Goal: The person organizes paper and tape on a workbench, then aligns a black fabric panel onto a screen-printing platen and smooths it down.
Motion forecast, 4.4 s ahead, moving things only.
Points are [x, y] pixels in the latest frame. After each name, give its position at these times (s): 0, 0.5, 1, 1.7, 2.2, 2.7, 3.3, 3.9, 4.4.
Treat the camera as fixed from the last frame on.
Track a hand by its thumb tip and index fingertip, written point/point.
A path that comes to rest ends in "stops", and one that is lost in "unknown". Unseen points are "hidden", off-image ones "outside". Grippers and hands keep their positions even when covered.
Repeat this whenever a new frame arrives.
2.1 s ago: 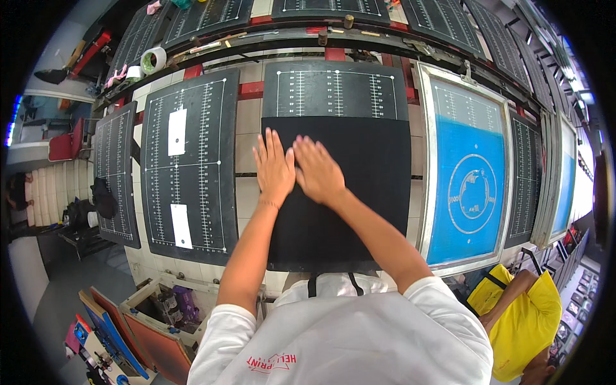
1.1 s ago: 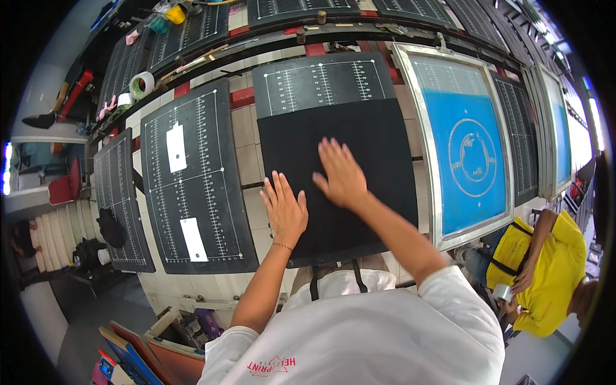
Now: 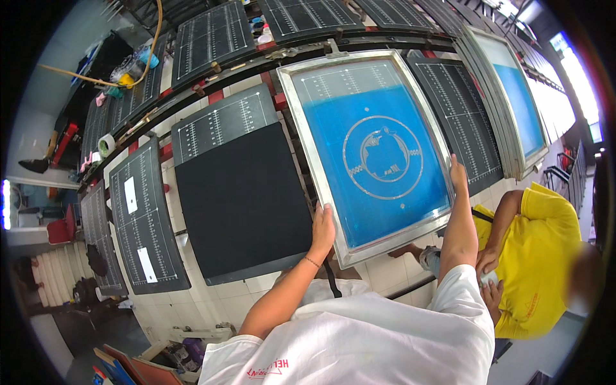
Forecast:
blue printing screen with metal frame: [375, 146] [342, 149] [256, 184] [242, 189] [247, 187] [247, 187] [247, 188] [302, 157] [269, 182]
black fabric panel: [96, 260] [96, 260] [96, 260] [96, 260] [96, 260] [96, 260] [96, 260] [96, 260] [76, 236]
left hand: [328, 205]/[322, 198] [261, 212]/[270, 205] [191, 247]/[200, 241] [184, 243]/[191, 239] [192, 241]/[197, 238] [190, 239]/[198, 242] [185, 242]/[188, 244] [108, 255]/[109, 253] [65, 228]/[64, 222]
right hand: [453, 155]/[452, 163] [447, 171]/[445, 175] [359, 193]/[359, 196] [335, 192]/[337, 197] [334, 190]/[337, 195] [334, 188]/[336, 195] [333, 188]/[331, 189] [402, 224]/[408, 219] [350, 245]/[360, 241]

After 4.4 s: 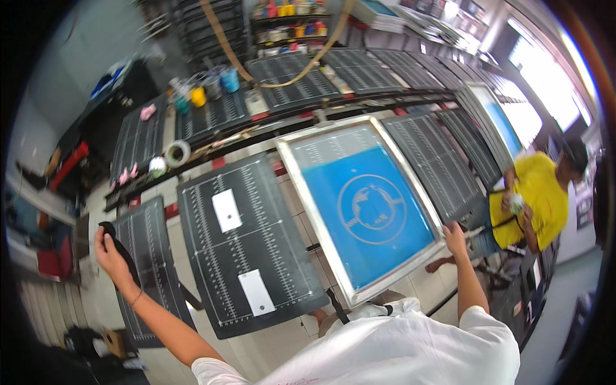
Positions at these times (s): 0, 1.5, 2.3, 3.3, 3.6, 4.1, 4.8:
blue printing screen with metal frame: [364, 200] [433, 175] [378, 194] [486, 146] [501, 143] [504, 146] [543, 128]
black fabric panel: [121, 255] [494, 177] [437, 258] [469, 255] [463, 252] [454, 257] [473, 237]
left hand: [103, 240]/[99, 232] [459, 155]/[458, 151] [300, 240]/[298, 253] [419, 160]/[422, 173] [432, 153]/[434, 168] [426, 152]/[428, 165] [469, 148]/[467, 159]
right hand: [442, 226]/[444, 224] [503, 163]/[498, 165] [437, 241]/[431, 244] [478, 236]/[469, 241] [467, 233]/[459, 239] [454, 242]/[448, 247] [468, 222]/[464, 226]

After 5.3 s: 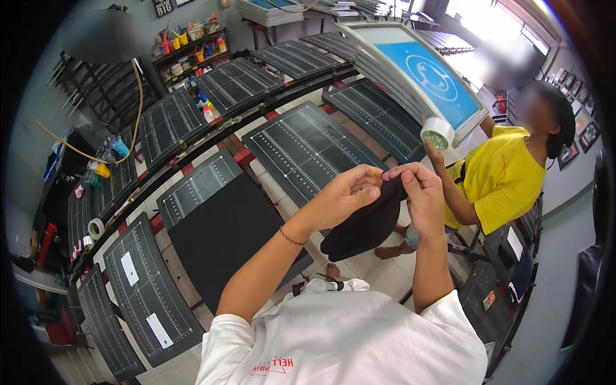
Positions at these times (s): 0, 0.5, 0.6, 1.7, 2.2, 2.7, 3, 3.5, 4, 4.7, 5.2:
black fabric panel: [368, 221] [380, 189] [380, 194] [332, 126] [330, 153] [311, 224] [305, 245] [272, 282] [279, 272] [333, 215] [352, 156]
left hand: [381, 190]/[385, 179] [388, 139]/[384, 136] [408, 144]/[403, 127] [226, 59]/[237, 60] [209, 77]/[216, 78] [211, 209]/[174, 233] [196, 220]/[162, 237] [274, 258]/[274, 227] [265, 279]/[258, 258] [320, 256]/[313, 247] [293, 195]/[287, 194]
right hand: [405, 170]/[392, 175] [425, 128]/[418, 128] [419, 122]/[412, 122] [480, 116]/[467, 105] [492, 126]/[477, 113] [508, 176]/[515, 171] [504, 177]/[512, 168] [279, 234]/[287, 226] [285, 241]/[270, 238] [376, 160]/[364, 142] [387, 63]/[381, 61]

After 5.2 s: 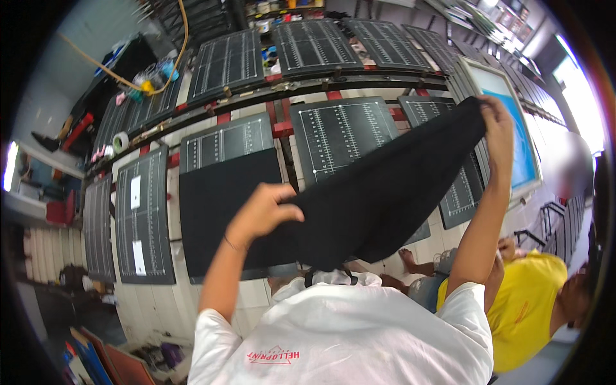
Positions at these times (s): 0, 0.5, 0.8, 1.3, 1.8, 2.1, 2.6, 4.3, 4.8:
black fabric panel: [385, 197] [364, 106] [352, 155] [350, 175] [353, 176] [357, 176] [355, 177] [353, 186] [356, 184]
left hand: [298, 210]/[294, 204] [269, 122]/[267, 119] [300, 205]/[296, 201] [306, 239]/[302, 234] [307, 240]/[300, 233] [347, 243]/[342, 240] [303, 237]/[298, 234] [304, 254]/[306, 256] [281, 180]/[281, 167]
right hand: [482, 105]/[475, 97] [469, 105]/[462, 100] [433, 166]/[431, 165] [425, 194]/[425, 193] [428, 205]/[427, 195] [413, 224]/[410, 221] [419, 202]/[422, 199] [428, 218]/[430, 216] [411, 155]/[409, 147]

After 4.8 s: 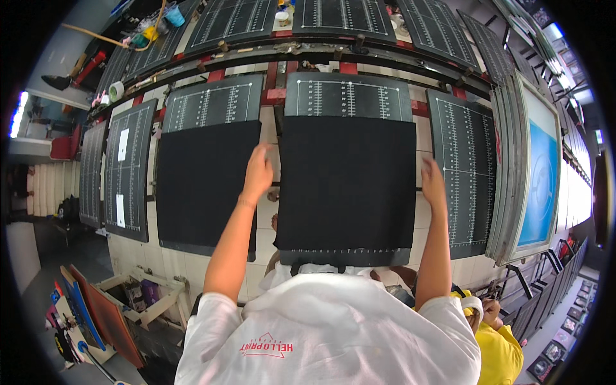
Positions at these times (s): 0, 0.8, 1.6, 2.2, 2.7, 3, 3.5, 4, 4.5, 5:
left hand: [265, 157]/[269, 142] [285, 116]/[279, 121] [272, 226]/[280, 231] [271, 229]/[274, 239] [273, 222]/[272, 217] [287, 131]/[286, 119] [287, 117]/[284, 120] [272, 183]/[284, 187] [277, 231]/[289, 232] [276, 238]/[278, 244]
right hand: [425, 169]/[425, 158] [421, 134]/[422, 133] [418, 238]/[412, 240] [427, 237]/[426, 238] [421, 236]/[425, 237] [427, 153]/[430, 141] [424, 136]/[426, 137] [370, 167]/[374, 147] [360, 180]/[369, 157] [419, 241]/[413, 238]

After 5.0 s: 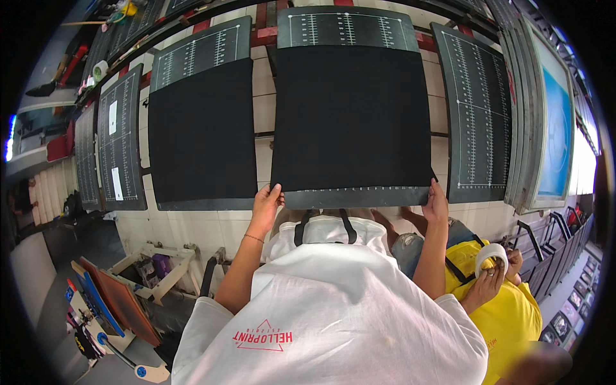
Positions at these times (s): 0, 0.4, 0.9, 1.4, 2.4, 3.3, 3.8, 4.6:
left hand: [278, 184]/[281, 190] [270, 185]/[277, 186] [271, 188]/[277, 188] [279, 189]/[284, 191] [275, 129]/[295, 134] [360, 85]/[348, 61] [376, 121]/[373, 95] unknown
right hand: [434, 180]/[428, 176] [436, 187]/[430, 184] [434, 188]/[429, 184] [385, 141]/[395, 121] [310, 174]/[302, 137] [373, 111]/[391, 90] [432, 94]/[414, 102] [378, 113]/[372, 100]

